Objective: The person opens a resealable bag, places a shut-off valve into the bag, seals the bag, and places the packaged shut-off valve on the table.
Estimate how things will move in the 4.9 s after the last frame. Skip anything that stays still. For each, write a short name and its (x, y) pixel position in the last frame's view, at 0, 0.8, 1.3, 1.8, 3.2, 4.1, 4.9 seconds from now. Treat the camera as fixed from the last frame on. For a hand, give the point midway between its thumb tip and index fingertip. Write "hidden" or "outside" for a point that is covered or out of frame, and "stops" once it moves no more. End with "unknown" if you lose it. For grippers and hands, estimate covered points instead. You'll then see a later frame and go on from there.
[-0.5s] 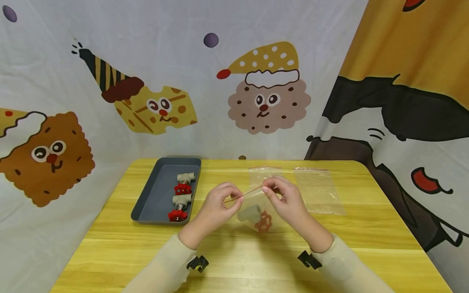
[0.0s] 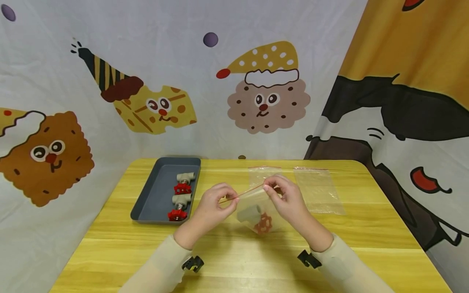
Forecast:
clear resealable bag containing a red-handled valve: (254, 212) (254, 209) (254, 207) (253, 206) (258, 200) (250, 196) (216, 193)
left hand: (240, 202) (234, 202) (230, 203) (228, 203) (200, 192) (134, 207) (133, 211)
right hand: (265, 187) (271, 183) (273, 182) (274, 181) (270, 178) (262, 175) (225, 172)

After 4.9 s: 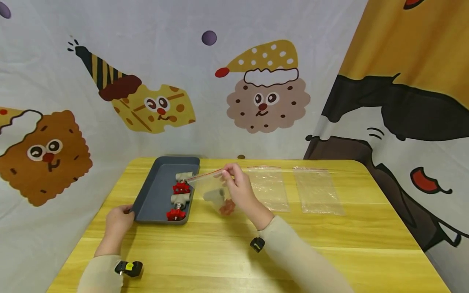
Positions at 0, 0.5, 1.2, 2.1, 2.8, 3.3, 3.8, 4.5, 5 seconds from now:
clear resealable bag containing a red-handled valve: (215, 194) (211, 190) (221, 182) (227, 186) (230, 187) (226, 187) stops
right hand: (223, 172) (222, 163) (232, 158) (238, 168) (236, 183) (233, 184) (234, 182) (236, 187) (233, 182)

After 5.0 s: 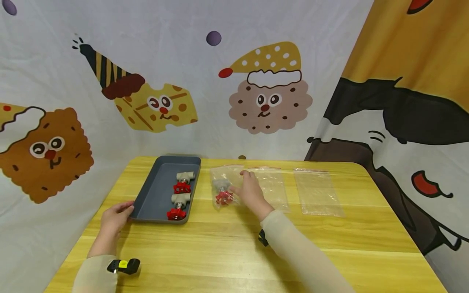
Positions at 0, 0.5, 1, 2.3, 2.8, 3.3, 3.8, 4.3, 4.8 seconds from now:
right hand: (234, 182) (222, 211) (219, 205) (243, 193) (273, 192) (285, 187) (282, 191) unknown

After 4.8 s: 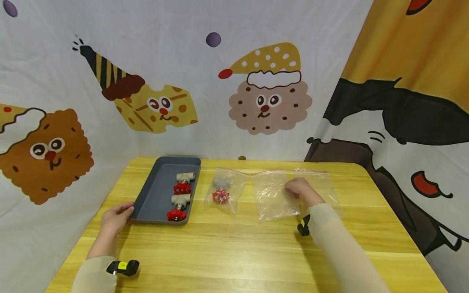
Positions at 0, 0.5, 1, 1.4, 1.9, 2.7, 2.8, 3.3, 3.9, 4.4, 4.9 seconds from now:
empty clear resealable bag: (276, 195) (279, 194) (277, 189) (277, 189) (275, 188) (266, 199) (265, 202) (264, 205) (259, 202) (255, 204) (251, 205)
left hand: (132, 207) (132, 207) (132, 207) (132, 207) (144, 187) (224, 186) (230, 189) (239, 206) (240, 208) (244, 212) (244, 215)
right hand: (288, 188) (288, 181) (289, 178) (292, 179) (291, 179) (281, 188) (280, 189) (275, 189) (271, 181) (256, 189) (256, 192)

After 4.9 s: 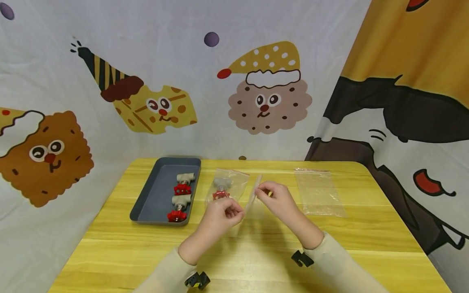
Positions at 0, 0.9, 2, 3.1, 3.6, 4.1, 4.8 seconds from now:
empty clear resealable bag: (251, 206) (251, 204) (249, 204) (244, 199) stops
left hand: (244, 215) (240, 211) (243, 206) (233, 193) (231, 195) (228, 192) (231, 190)
right hand: (256, 193) (258, 195) (256, 204) (264, 210) (267, 204) (255, 210) (267, 204)

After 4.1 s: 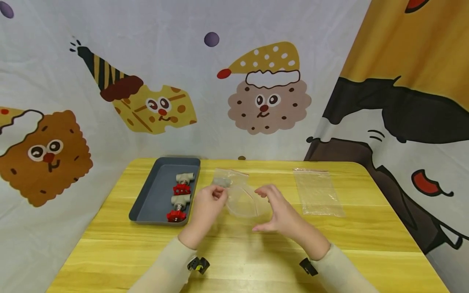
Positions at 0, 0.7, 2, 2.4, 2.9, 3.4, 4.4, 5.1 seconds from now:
empty clear resealable bag: (244, 200) (245, 198) (252, 199) (251, 200) (252, 201) (252, 201) (254, 199) (254, 196)
gray shut-off valve with red handwheel: (179, 208) (179, 208) (179, 208) (179, 208) (179, 208) (179, 208) (180, 191) (186, 190)
left hand: (228, 192) (231, 190) (177, 196) (180, 201) (174, 201) (177, 203) (174, 188) (182, 186)
right hand: (255, 209) (267, 204) (277, 199) (276, 199) (277, 200) (277, 200) (279, 197) (280, 195)

